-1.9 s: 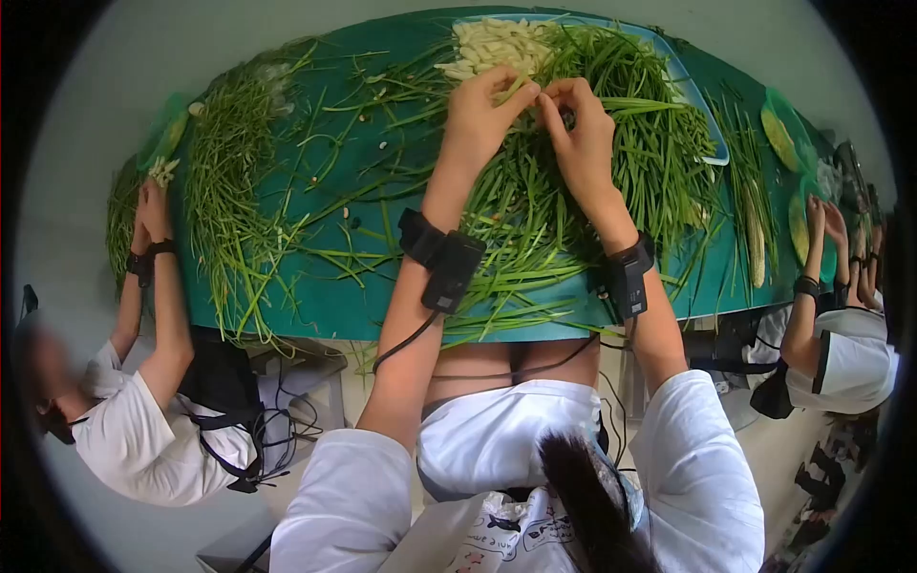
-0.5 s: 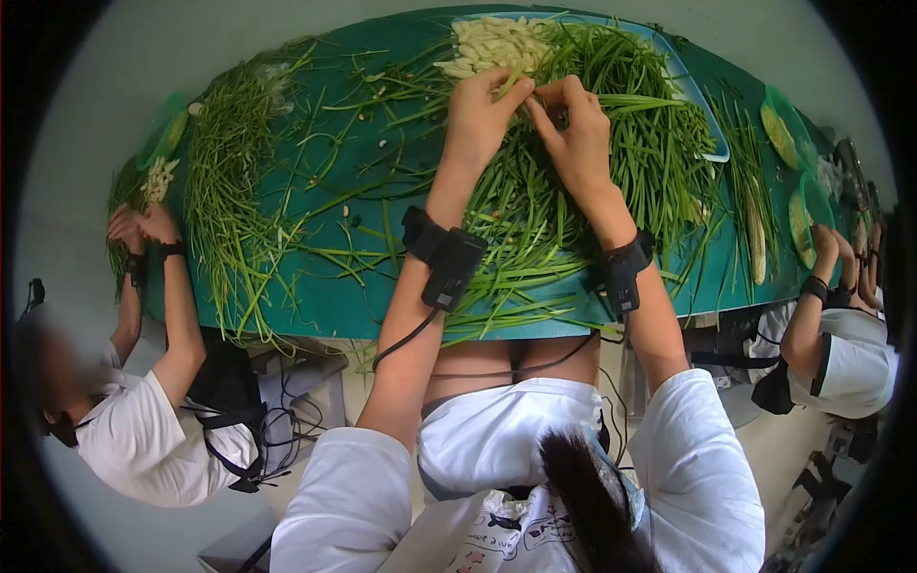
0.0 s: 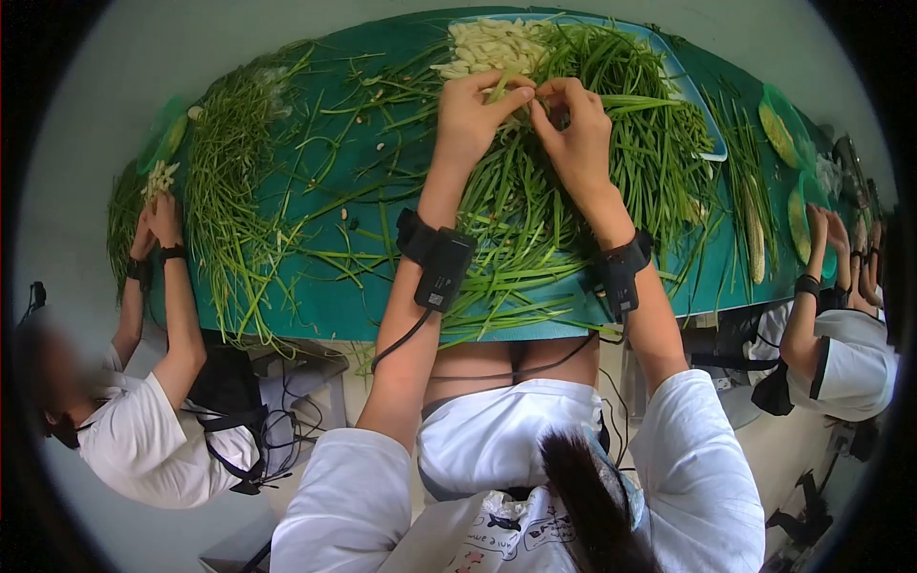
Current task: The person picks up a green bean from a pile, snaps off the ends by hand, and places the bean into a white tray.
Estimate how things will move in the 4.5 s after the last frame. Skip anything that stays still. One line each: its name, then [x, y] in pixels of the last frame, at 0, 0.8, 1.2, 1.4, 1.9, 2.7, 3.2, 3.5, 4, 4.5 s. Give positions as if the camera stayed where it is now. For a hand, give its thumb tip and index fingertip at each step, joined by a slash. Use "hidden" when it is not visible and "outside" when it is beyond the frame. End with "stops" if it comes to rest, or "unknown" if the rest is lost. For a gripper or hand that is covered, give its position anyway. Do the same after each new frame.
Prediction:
right hand: [532, 104]/[546, 93] [538, 101]/[547, 97] [533, 105]/[544, 94] [526, 114]/[540, 106] [530, 109]/[532, 106] [543, 100]/[543, 117] [538, 98]/[535, 92] [539, 97]/[541, 96] stops

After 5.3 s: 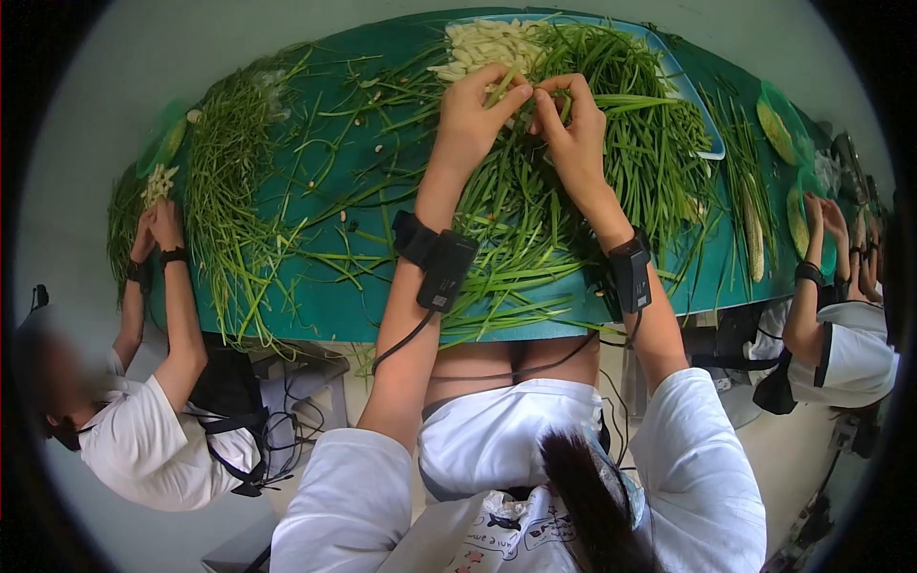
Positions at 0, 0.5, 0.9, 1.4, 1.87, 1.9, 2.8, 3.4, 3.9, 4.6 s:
left hand: [528, 91]/[523, 84] [489, 67]/[483, 65] [455, 65]/[451, 68] [522, 88]/[522, 82] [523, 92]/[518, 89] [522, 92]/[518, 89] [524, 89]/[526, 86] [524, 96]/[521, 86] [525, 90]/[517, 79] [522, 88]/[518, 87]
right hand: [538, 93]/[542, 92] [541, 94]/[548, 88] [543, 92]/[544, 90] [538, 94]/[543, 83] [553, 86]/[561, 81] [555, 85]/[561, 81] [535, 97]/[546, 95] stops

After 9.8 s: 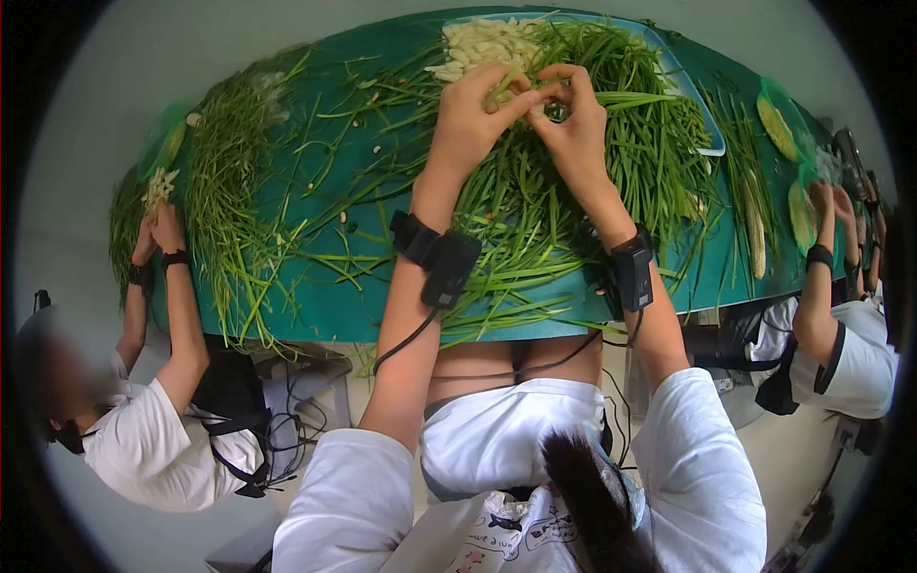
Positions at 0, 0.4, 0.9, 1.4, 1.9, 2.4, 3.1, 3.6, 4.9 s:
left hand: [531, 95]/[524, 87] [511, 84]/[505, 82] [522, 86]/[517, 74] [516, 91]/[514, 87] [520, 95]/[516, 88] stops
right hand: [525, 98]/[547, 74] [529, 96]/[540, 86] [537, 93]/[547, 84] [538, 91]/[546, 82] [538, 93]/[548, 90] [532, 99]/[543, 93] [530, 95]/[533, 91] stops

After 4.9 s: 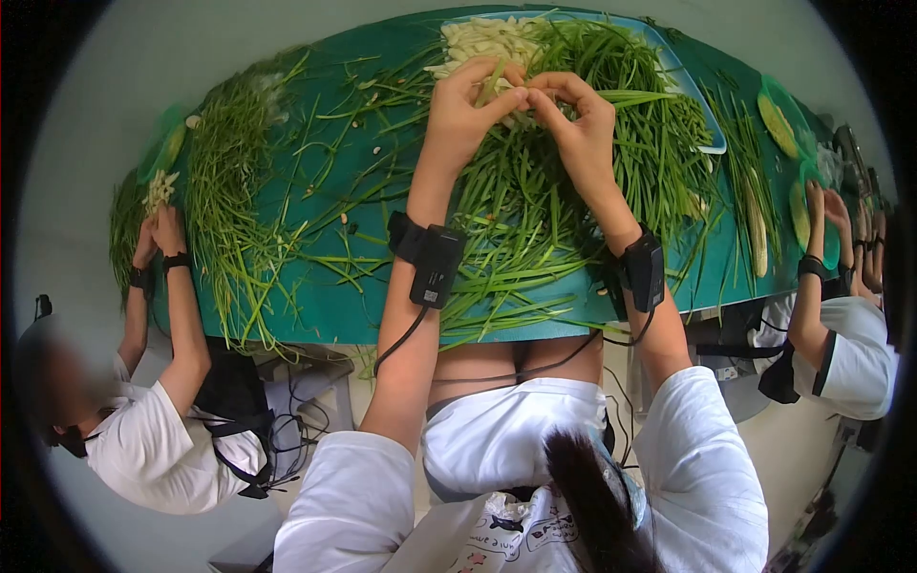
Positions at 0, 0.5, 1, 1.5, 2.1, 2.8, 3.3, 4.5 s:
left hand: [524, 92]/[521, 84] [524, 89]/[521, 80] [525, 87]/[522, 78] [523, 90]/[523, 77] [528, 91]/[522, 73] [532, 92]/[527, 75] [530, 93]/[525, 83] [516, 77]/[536, 71]
right hand: [533, 95]/[532, 88] [535, 93]/[539, 91] [534, 91]/[537, 86] [538, 90]/[541, 93] [536, 90]/[541, 93] [537, 91]/[541, 95] [534, 93]/[539, 95] [517, 105]/[522, 101]

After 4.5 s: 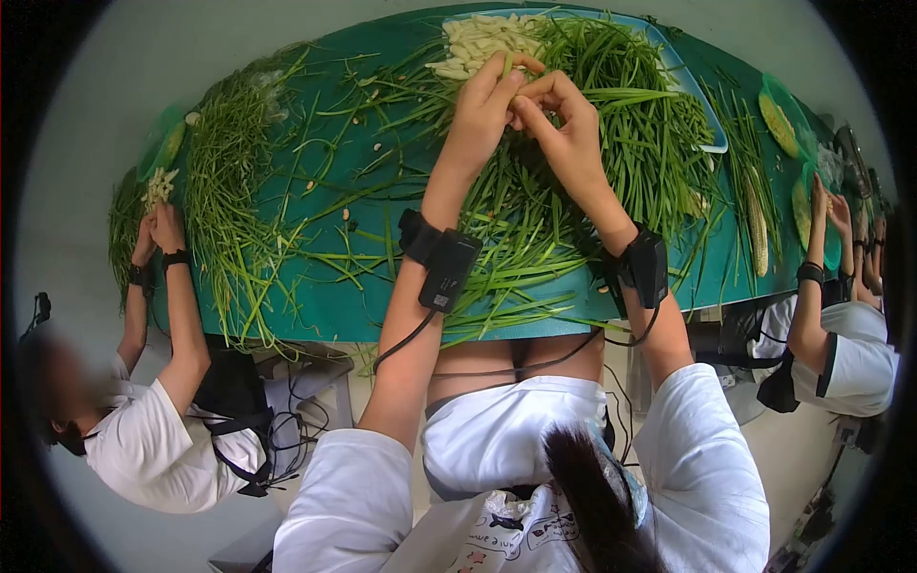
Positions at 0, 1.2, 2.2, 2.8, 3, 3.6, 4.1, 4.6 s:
left hand: [517, 73]/[538, 68] [536, 79]/[549, 70] [526, 75]/[546, 71] [523, 79]/[549, 73] [531, 80]/[555, 72] [526, 88]/[548, 74] [514, 84]/[545, 75] [513, 89]/[540, 81]
right hand: [519, 101]/[524, 98] [531, 93]/[534, 94] [527, 94]/[530, 95] [528, 96]/[521, 74] [531, 95]/[524, 74] [530, 94]/[524, 74] [524, 97]/[518, 77] [520, 103]/[513, 77]

